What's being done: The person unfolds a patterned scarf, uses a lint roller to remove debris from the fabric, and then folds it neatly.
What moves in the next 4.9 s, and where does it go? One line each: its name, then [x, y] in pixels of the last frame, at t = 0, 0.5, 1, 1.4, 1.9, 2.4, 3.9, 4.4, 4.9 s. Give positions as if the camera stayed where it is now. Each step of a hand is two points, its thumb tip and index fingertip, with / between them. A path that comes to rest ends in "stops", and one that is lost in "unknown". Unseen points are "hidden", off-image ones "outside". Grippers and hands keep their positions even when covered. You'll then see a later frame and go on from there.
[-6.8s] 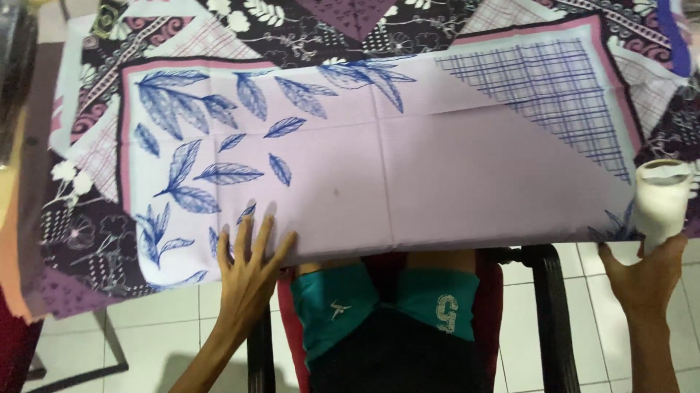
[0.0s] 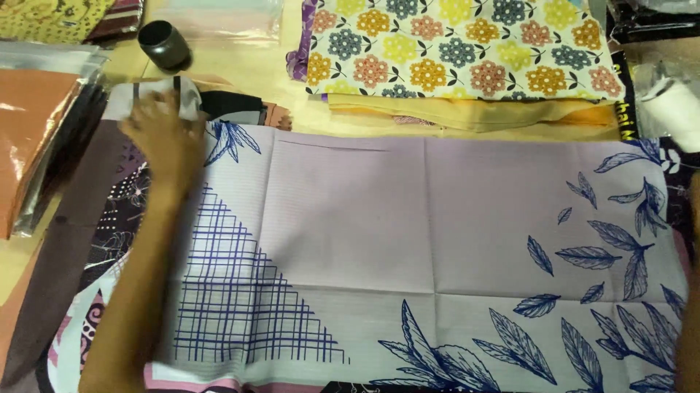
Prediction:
white lint roller: hidden [534, 158] [418, 162] [294, 168] [159, 189] [140, 192] [137, 377] [193, 206] [206, 140]
lilac patterned scarf with blue leaves: [421, 262] [409, 245] stops
left hand: [204, 107]/[177, 92] [303, 162]/[274, 125] [378, 186]/[360, 150] [211, 222]/[155, 199] [161, 272]/[112, 254] [150, 271]/[111, 252] [145, 249]/[155, 210] [157, 205]/[153, 182] [189, 151]/[176, 129]

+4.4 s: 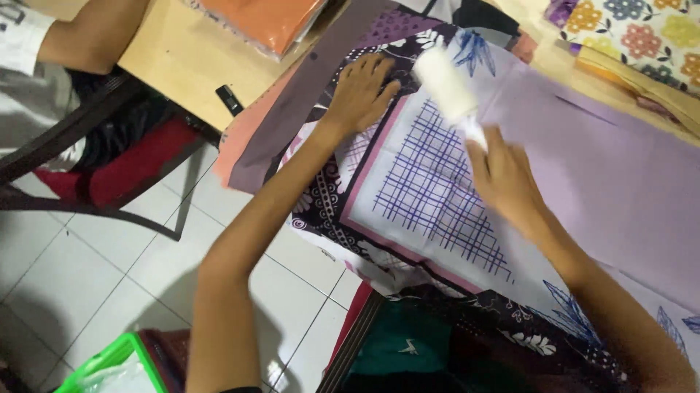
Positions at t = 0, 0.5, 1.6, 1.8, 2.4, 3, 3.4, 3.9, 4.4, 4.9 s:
white lint roller: [450, 93] [455, 43] [488, 64] [476, 73] [436, 157] [399, 236] [402, 247] [498, 158] [539, 74] [551, 81]
left hand: [398, 82]/[392, 62] [425, 49]/[416, 25] [439, 45]/[432, 20] [434, 44]/[435, 20] [447, 53]/[434, 22] [444, 57]/[432, 21] [446, 54]/[433, 19] [494, 70]/[497, 24] [491, 86]/[489, 53] [489, 84]/[486, 56]
right hand: [471, 143]/[474, 142] [454, 80]/[466, 87] [495, 102]/[503, 106] [491, 106]/[502, 114] [470, 191]/[469, 185] [437, 276]/[442, 254] [447, 284]/[450, 263] [536, 199]/[538, 174] [546, 108]/[554, 116] [551, 130]/[551, 127]

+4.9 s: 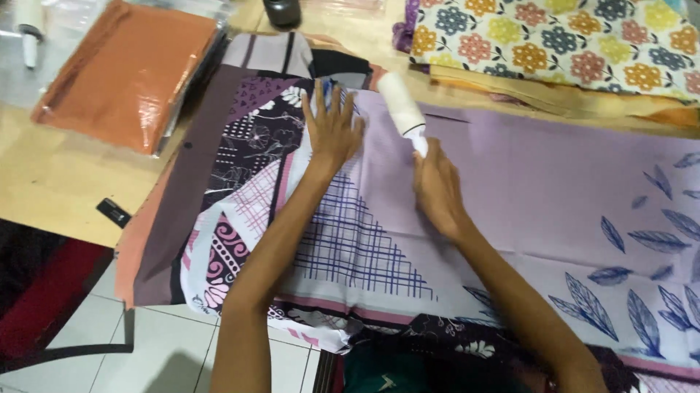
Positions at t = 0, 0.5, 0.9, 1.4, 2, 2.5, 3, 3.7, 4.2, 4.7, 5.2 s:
white lint roller: [404, 110] [446, 122] [403, 124] [503, 129] [418, 163] [465, 159] [516, 176] [461, 191] [441, 215] [512, 225] [431, 268]
left hand: [362, 120]/[352, 95] [371, 117]/[375, 93] [372, 116]/[373, 88] [374, 115]/[374, 88] [381, 117]/[374, 88] [380, 116]/[374, 89] [375, 116]/[375, 93] [373, 116]/[372, 92] stops
right hand: [418, 153]/[421, 147] [448, 164]/[459, 152] [410, 162]/[412, 155] [501, 170]/[515, 153] [427, 206]/[433, 186] [463, 204]/[462, 192] [513, 222]/[523, 206] [471, 241]/[471, 224] [440, 259]/[448, 254] [514, 275]/[526, 256] [454, 323]/[458, 294]

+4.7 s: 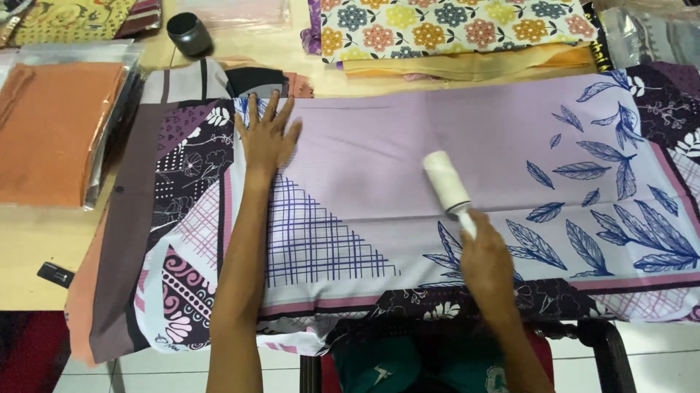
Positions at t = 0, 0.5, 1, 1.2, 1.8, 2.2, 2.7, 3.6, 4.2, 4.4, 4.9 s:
white lint roller: [450, 190] [388, 249] [478, 221] [405, 262] [501, 213] [407, 278] [373, 318] [396, 333] [489, 326] [529, 335] [531, 316]
left hand: [300, 118]/[290, 96] [301, 118]/[291, 96] [301, 120]/[290, 96] [302, 119]/[292, 96] [299, 119]/[289, 97] [320, 124]/[327, 96] [384, 201]/[378, 159] [385, 203]/[379, 161] [467, 289]/[479, 242] [472, 292]/[483, 240] [488, 328]/[510, 281]
right hand: [463, 234]/[470, 214] [420, 295]/[418, 267] [493, 274]/[499, 252] [440, 309]/[435, 281] [515, 262]/[522, 241] [444, 320]/[441, 293] [416, 341]/[411, 316] [433, 363]/[433, 343] [481, 351]/[475, 346] [511, 355]/[493, 358] [513, 321]/[520, 316]

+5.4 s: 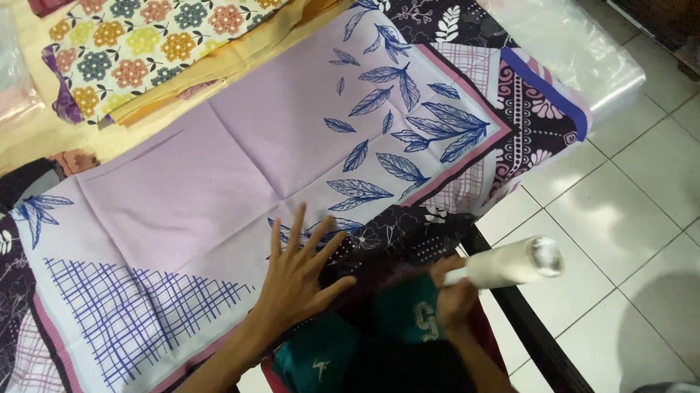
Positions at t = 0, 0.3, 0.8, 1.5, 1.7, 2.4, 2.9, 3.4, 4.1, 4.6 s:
white lint roller: [506, 264] [572, 202] [557, 173] [608, 161] [592, 165] [484, 176] [515, 145] [468, 179] [547, 149] [556, 150]
left hand: [360, 281]/[349, 233] [430, 247]/[438, 195] [457, 218]/[468, 168] [460, 218]/[467, 166] [460, 221]/[468, 165] [424, 130]/[416, 87] [417, 142]/[415, 101] stops
right hand: [457, 262]/[438, 264] [546, 233]/[546, 225] [541, 205]/[537, 217] [573, 191]/[570, 203] [567, 187]/[561, 198] [508, 220]/[499, 215] [534, 180]/[531, 185] [496, 216]/[488, 215] [572, 184]/[560, 189] [577, 191]/[570, 189]

